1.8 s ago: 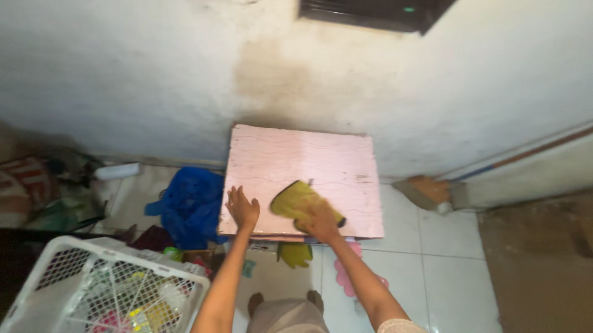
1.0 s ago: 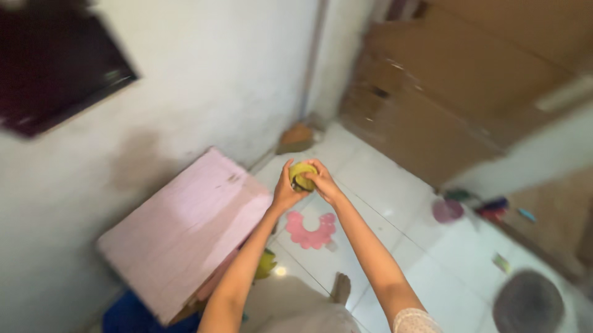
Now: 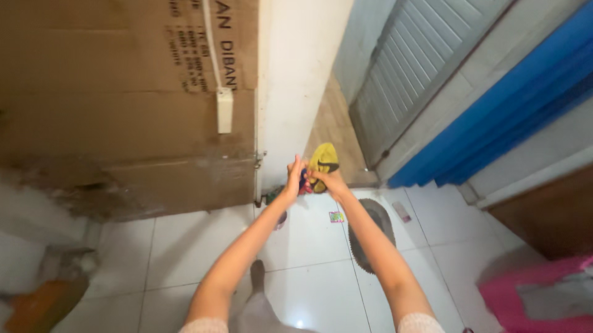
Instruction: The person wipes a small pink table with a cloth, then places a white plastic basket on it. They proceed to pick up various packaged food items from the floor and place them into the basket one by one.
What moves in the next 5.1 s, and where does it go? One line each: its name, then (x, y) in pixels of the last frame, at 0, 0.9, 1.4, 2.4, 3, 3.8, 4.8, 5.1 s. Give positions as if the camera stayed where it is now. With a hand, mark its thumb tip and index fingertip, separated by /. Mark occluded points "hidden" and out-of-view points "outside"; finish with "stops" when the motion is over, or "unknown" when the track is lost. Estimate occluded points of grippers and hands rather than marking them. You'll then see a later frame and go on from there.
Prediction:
yellow and dark gray cloth: (322, 166) (358, 100) (355, 103) (345, 104) (312, 160) outside outside outside
left hand: (296, 157)/(306, 164) (358, 104)/(351, 87) (348, 88)/(349, 83) (334, 104)/(333, 94) (312, 165)/(309, 149) outside outside outside
right hand: (310, 173)/(309, 168) (358, 102)/(361, 94) (348, 100)/(349, 102) (339, 109)/(341, 102) (312, 152)/(299, 154) outside outside outside

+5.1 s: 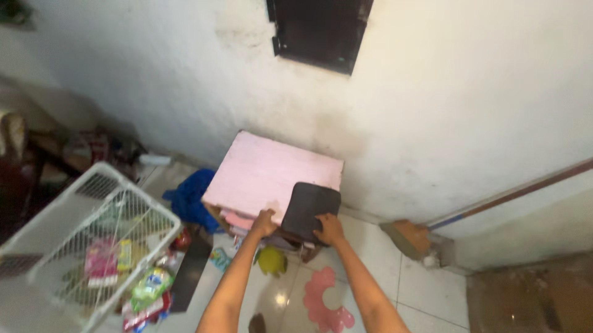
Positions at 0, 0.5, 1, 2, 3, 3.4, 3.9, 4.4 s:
yellow and dark gray cloth: (310, 211) (318, 214) (325, 171) (307, 167) (270, 203) (269, 157) (249, 156) (244, 200)
left hand: (277, 224)/(275, 209) (270, 223)/(257, 188) (268, 224)/(257, 186) (267, 222)/(255, 184) (214, 190)/(209, 185) (206, 185)/(201, 184) (202, 185)/(197, 185) (213, 195)/(204, 193)
right hand: (310, 232)/(313, 215) (302, 215)/(310, 200) (318, 167)/(321, 156) (300, 164)/(302, 153) (265, 206)/(259, 196) (261, 157)/(260, 147) (235, 159)/(238, 147) (239, 222)/(233, 208)

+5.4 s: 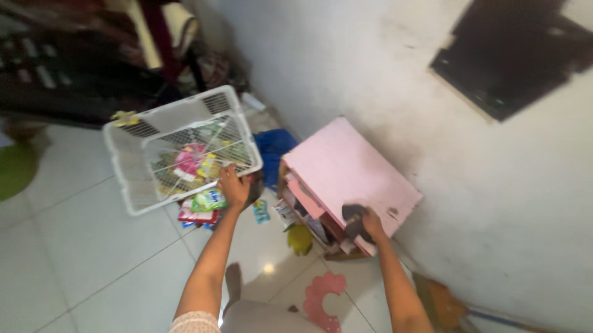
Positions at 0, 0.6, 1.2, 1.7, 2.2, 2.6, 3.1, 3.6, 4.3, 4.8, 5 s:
yellow and dark gray cloth: (358, 222) (254, 147) (259, 164) (290, 164) (361, 211) (393, 179) hidden hidden hidden (375, 153) (375, 164)
white plastic basket: (183, 150) (196, 154) (208, 167) (236, 142) (336, 151) (371, 168) (374, 157) (367, 159) (370, 157) (367, 153) (367, 158)
left hand: (244, 175)/(233, 164) (143, 180)/(119, 183) (151, 185)/(144, 177) (170, 148)/(170, 133) (309, 125)/(323, 95) (380, 153)/(404, 133) (387, 146)/(403, 126) (389, 133)/(397, 121) (392, 135)/(402, 124) (382, 129)/(396, 114) (382, 130)/(395, 115)
right hand: (362, 206)/(364, 200) (251, 135)/(258, 129) (252, 152)/(258, 150) (289, 146)/(296, 154) (376, 193)/(381, 204) (410, 171)/(411, 170) (344, 136)/(354, 130) (340, 131)/(350, 119) (346, 127)/(366, 121) (372, 148)/(376, 143) (372, 157)/(377, 154)

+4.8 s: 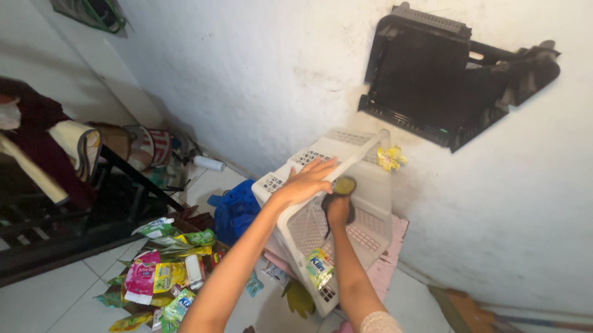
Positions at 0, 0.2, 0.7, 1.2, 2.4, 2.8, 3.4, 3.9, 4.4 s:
yellow and dark gray cloth: (339, 197) (343, 208) (344, 212) (345, 210) (346, 217) (347, 218) (347, 224) (345, 249) (370, 190)
white plastic basket: (326, 211) (329, 216) (331, 211) (334, 213) (333, 199) (338, 195) (340, 203) (336, 213) (339, 227)
left hand: (328, 194)/(339, 168) (328, 195)/(339, 169) (336, 203)/(347, 176) (342, 208)/(355, 181) (333, 193)/(345, 167) (340, 193)/(352, 169) (346, 205)/(359, 178) (346, 205)/(359, 176) (359, 212)/(367, 184)
right hand: (333, 194)/(336, 186) (337, 202)/(342, 195) (336, 204)/(344, 192) (324, 193)/(331, 180) (343, 214)/(349, 205) (344, 214)/(354, 205) (344, 220)/(348, 218) (344, 262)/(342, 249) (376, 191)/(376, 178)

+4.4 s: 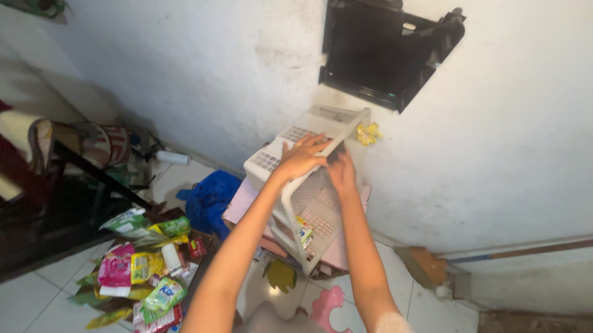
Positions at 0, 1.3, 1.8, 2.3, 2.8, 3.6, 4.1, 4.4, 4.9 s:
yellow and dark gray cloth: (335, 154) (319, 163) hidden hidden hidden (292, 223) (295, 226) (296, 211) (297, 186)
white plastic basket: (310, 183) (308, 179) (308, 178) (303, 178) (301, 182) (306, 183) (308, 180) (306, 179) (305, 172)
left hand: (326, 166)/(331, 143) (314, 163)/(323, 141) (319, 167)/(327, 143) (314, 163)/(322, 140) (307, 161)/(313, 137) (310, 165)/(319, 143) stops
right hand: (341, 154)/(340, 143) (312, 139)/(305, 128) (284, 150)/(291, 135) (268, 160)/(278, 142) (259, 171)/(264, 157) (281, 210)/(275, 215) (290, 215)/(289, 213) (276, 174)/(277, 163) (281, 168)/(285, 154)

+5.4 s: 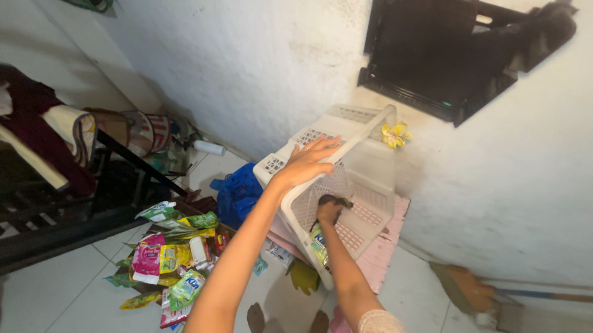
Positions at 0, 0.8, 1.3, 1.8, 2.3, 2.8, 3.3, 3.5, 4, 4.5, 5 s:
yellow and dark gray cloth: (333, 204) (348, 165) (339, 203) (348, 261) (396, 265) (407, 271) (402, 230) (414, 201) (398, 228) (413, 185) (396, 238)
white plastic basket: (329, 188) (329, 196) (311, 189) (307, 181) (336, 200) (333, 199) (333, 195) stops
left hand: (330, 175)/(343, 149) (334, 143)/(345, 143) (306, 156)/(314, 130) (273, 143)/(274, 126) (280, 176)/(276, 163) (282, 190)/(274, 165) (360, 269)/(359, 245) (356, 272)/(340, 254) (356, 272)/(340, 255) (360, 264)/(340, 252) (368, 264)/(347, 247)
right hand: (322, 187)/(333, 177) (338, 172)/(342, 159) (348, 187)/(356, 180) (350, 236)/(351, 242) (398, 242)/(406, 245) (405, 244)/(415, 249) (388, 244)/(400, 227) (400, 207)/(411, 191) (389, 252)/(403, 226) (406, 190)/(423, 171) (392, 259)/(410, 239)

